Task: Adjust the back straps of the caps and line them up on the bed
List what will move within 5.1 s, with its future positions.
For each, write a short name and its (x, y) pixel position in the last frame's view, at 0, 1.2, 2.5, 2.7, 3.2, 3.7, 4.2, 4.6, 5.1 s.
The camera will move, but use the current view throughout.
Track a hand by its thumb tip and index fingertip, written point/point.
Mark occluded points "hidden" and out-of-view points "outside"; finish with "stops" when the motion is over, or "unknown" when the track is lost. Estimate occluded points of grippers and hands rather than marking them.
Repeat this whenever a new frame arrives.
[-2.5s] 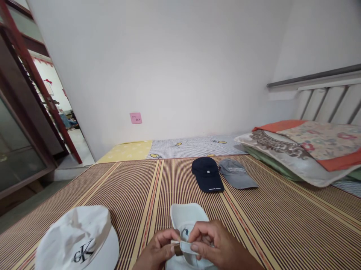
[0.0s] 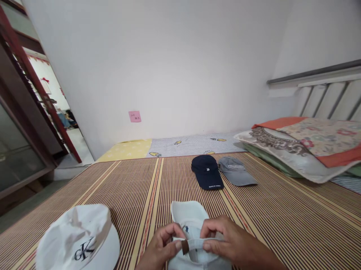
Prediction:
left hand: (182, 242)/(183, 246) (188, 253)/(181, 252) (188, 250)/(182, 252) (186, 248)/(179, 251) (185, 246)/(178, 251) (188, 250)/(180, 253) (188, 250)/(181, 254) (186, 240)/(184, 243) outside/(184, 257)
right hand: (204, 248)/(202, 249) (192, 252)/(191, 256) (189, 253)/(191, 258) (195, 235)/(194, 249) (200, 251)/(199, 258) (197, 254)/(196, 257) (195, 256)/(195, 257) (187, 255)/(193, 254) (199, 241)/(197, 245)

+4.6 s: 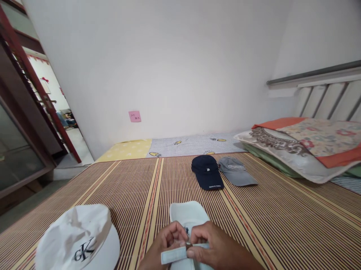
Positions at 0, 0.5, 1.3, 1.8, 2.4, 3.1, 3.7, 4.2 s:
pale blue cap with polo logo: (190, 228) (191, 238) (190, 235) (192, 234) stops
left hand: (187, 241)/(185, 243) outside/(185, 258) outside/(182, 259) (186, 268)/(186, 254) (189, 264)/(185, 252) (186, 259)/(185, 244) (187, 259)/(187, 248) (191, 257)/(186, 249)
right hand: (187, 256)/(193, 254) (200, 242)/(197, 246) (196, 263)/(200, 266) (201, 254)/(204, 260) (197, 251)/(202, 259) stops

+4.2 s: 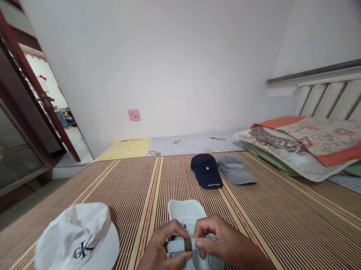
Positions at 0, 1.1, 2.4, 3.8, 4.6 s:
pale blue cap with polo logo: (190, 229) (187, 227) (187, 226) (191, 235) (187, 238)
left hand: (189, 254)/(185, 246) (190, 243)/(182, 248) (190, 241)/(181, 245) (179, 245)/(174, 246) (169, 243)/(167, 246)
right hand: (197, 246)/(200, 253) (196, 258)/(191, 248) (198, 255)/(194, 247) (203, 253)/(201, 250) (209, 250)/(203, 240)

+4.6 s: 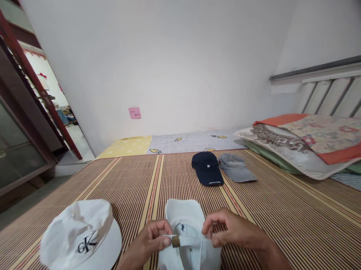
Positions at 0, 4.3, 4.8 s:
pale blue cap with polo logo: (189, 234) (185, 223) (187, 224)
left hand: (171, 239)/(169, 242) (144, 224)/(156, 217) (153, 224)/(159, 223)
right hand: (210, 247)/(204, 236) (213, 202)/(190, 196) (214, 196)/(194, 194)

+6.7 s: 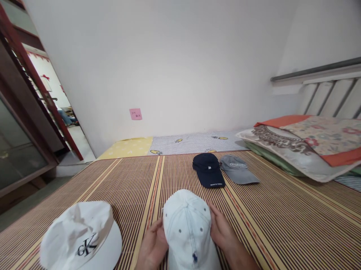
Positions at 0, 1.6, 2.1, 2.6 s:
pale blue cap with polo logo: (188, 231) hidden (173, 198) hidden
right hand: (206, 198)/(198, 202) (223, 227)/(220, 226) (219, 215)/(215, 217) (220, 211)/(214, 215)

